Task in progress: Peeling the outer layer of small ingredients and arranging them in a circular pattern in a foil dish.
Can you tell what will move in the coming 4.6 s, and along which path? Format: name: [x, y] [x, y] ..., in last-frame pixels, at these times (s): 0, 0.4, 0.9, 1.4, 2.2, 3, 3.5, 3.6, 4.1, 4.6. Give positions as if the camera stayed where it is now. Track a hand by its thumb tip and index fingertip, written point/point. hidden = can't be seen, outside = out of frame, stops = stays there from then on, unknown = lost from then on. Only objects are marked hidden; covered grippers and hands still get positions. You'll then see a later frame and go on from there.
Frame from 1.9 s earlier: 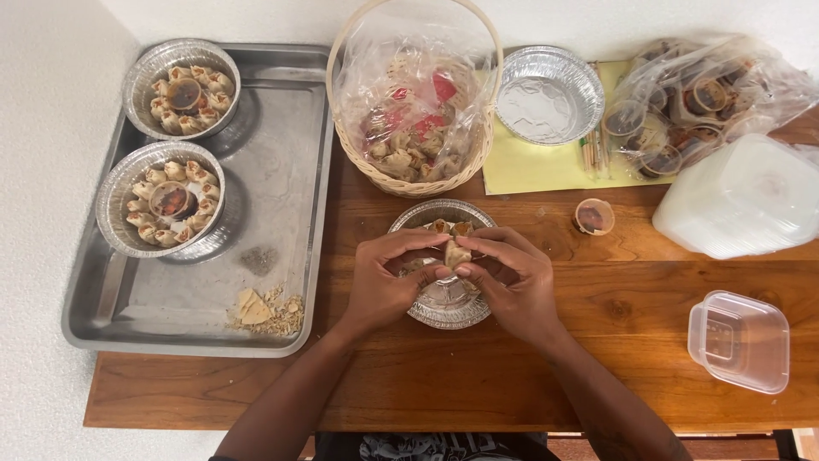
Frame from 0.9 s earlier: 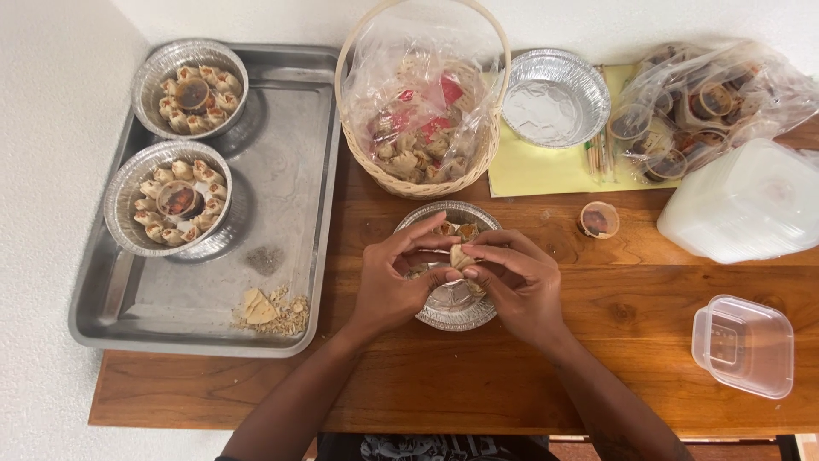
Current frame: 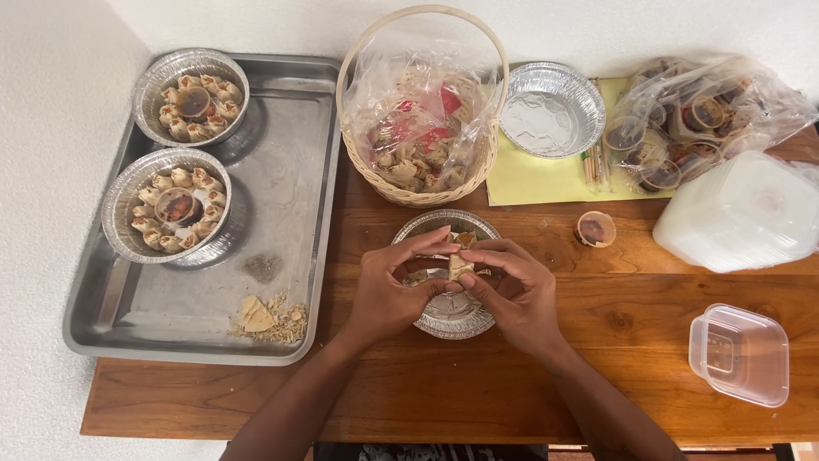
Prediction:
left hand: [463, 289]/[446, 227] [456, 284]/[447, 227] [452, 280]/[444, 222] [452, 273]/[444, 227] [455, 277]/[435, 211] [457, 286]/[436, 214] [457, 282]/[447, 247] [459, 284]/[449, 251] [464, 282]/[450, 256] [455, 274]/[445, 246]

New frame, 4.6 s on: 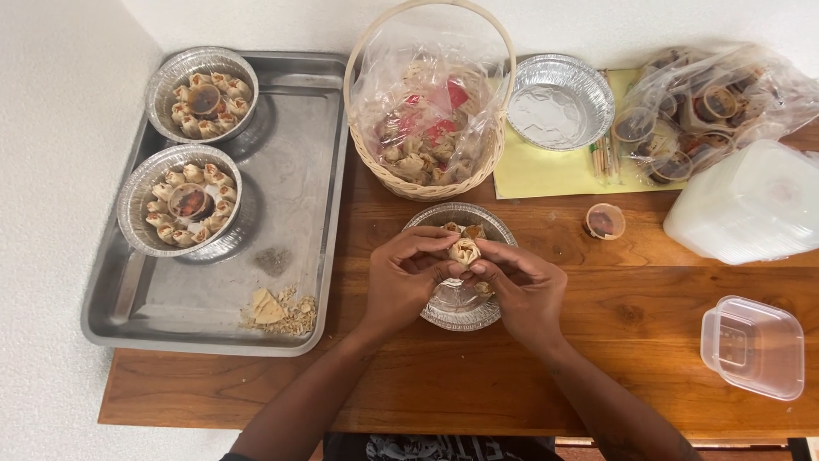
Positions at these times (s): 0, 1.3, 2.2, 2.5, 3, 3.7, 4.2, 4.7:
small pale dumpling with spiral top: [465, 252] [468, 257] [464, 257] [458, 258] [468, 259] [473, 265] [461, 274] [454, 283]
left hand: [463, 267]/[452, 238] [461, 267]/[453, 245] [460, 272]/[454, 238] [463, 278]/[454, 233] [467, 269]/[458, 239] [418, 223]/[418, 254] [394, 210]/[410, 237] [436, 299]/[453, 243]
right hand: [475, 266]/[480, 241] [475, 265]/[475, 241] [472, 267]/[473, 241] [477, 269]/[480, 230] [460, 274]/[471, 238] [456, 287]/[458, 245] [449, 290]/[450, 257] [456, 300]/[450, 276]

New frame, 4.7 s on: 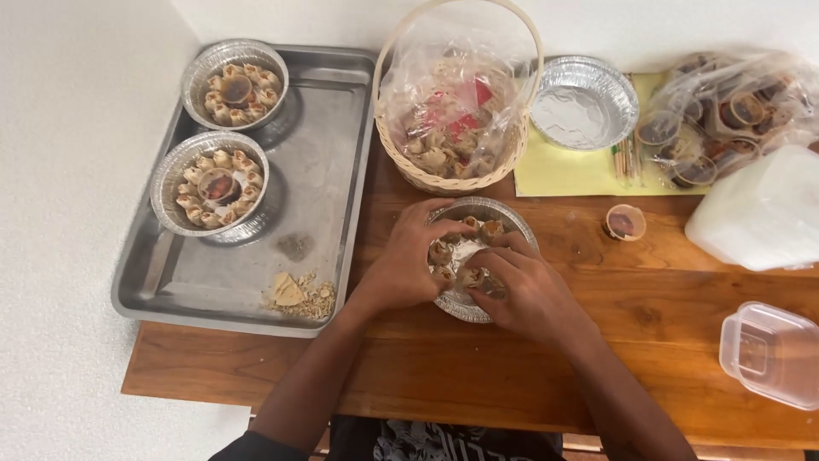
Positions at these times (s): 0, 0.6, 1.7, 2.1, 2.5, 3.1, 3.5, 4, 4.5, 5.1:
small pale dumpling with spiral top: [470, 275] [461, 291] stops
small pale dumpling with orange filling: hidden hidden hidden hidden hidden hidden hidden [455, 142] [488, 245] [489, 253]
left hand: [453, 289]/[472, 234] [449, 252]/[458, 246] [465, 262]/[471, 252] [446, 241]/[455, 229] [442, 235]/[450, 224] [439, 223]/[436, 218] [438, 225]/[437, 223] [433, 209]/[438, 199] [483, 249]/[485, 234] [483, 258]/[479, 241]
right hand: [472, 291]/[468, 266] [477, 303]/[472, 285] [501, 272]/[499, 264] [473, 304]/[470, 291] [476, 292]/[472, 285] [457, 143]/[450, 139] [422, 133]/[433, 127] [445, 158]/[463, 133] [492, 258]/[499, 229] [491, 268]/[501, 236]

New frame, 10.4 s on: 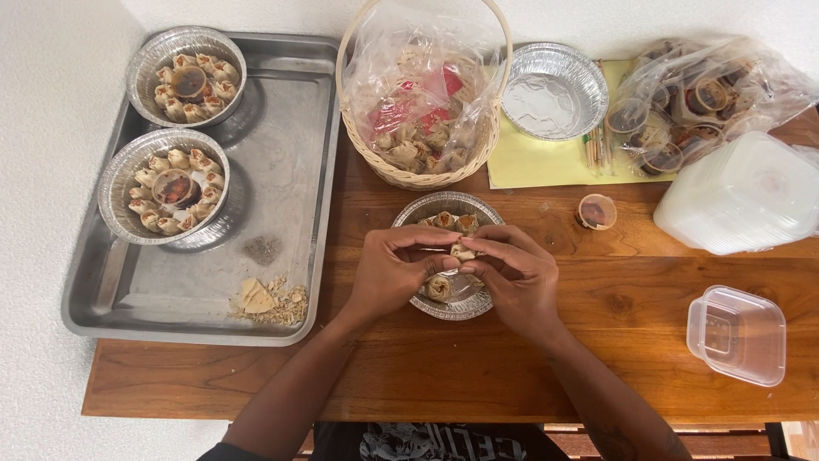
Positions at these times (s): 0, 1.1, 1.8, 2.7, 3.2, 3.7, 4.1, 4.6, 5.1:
small pale dumpling with orange filling: [462, 252] [453, 220] stops
left hand: [459, 259]/[454, 233] [453, 224]/[444, 194] [455, 232]/[448, 202] [452, 228]/[448, 199] [454, 225]/[450, 202] [455, 230]/[449, 202] [455, 231]/[451, 207] [451, 228]/[447, 203] [453, 232]/[449, 199]
right hand: [463, 261]/[467, 237] [456, 228]/[463, 198] [459, 225]/[470, 194] [459, 228]/[463, 196] [459, 228]/[460, 202] [457, 230]/[461, 206] [456, 236]/[462, 209] [452, 235]/[460, 206] [459, 228]/[468, 199]

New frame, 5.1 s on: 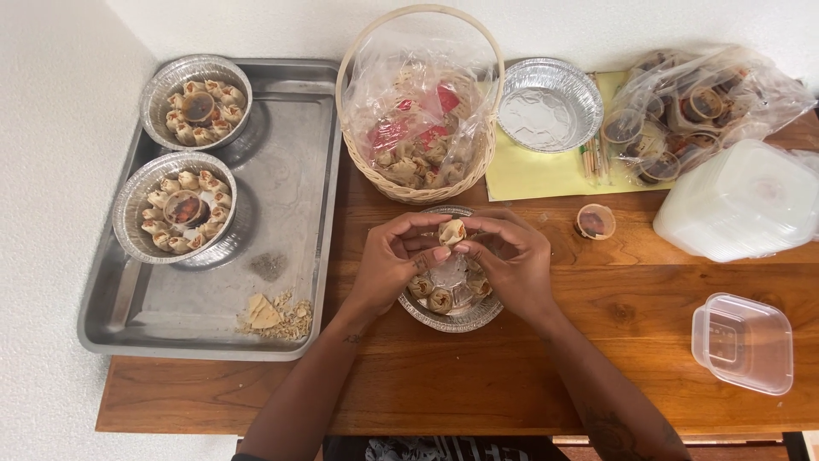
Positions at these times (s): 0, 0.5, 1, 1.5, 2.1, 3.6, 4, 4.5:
left hand: [450, 247]/[446, 215] [448, 242]/[442, 213] [452, 245]/[443, 229] [451, 246]/[443, 221] [448, 245]/[437, 224] [448, 252]/[438, 227] [456, 252]/[438, 237] [456, 251]/[438, 241]

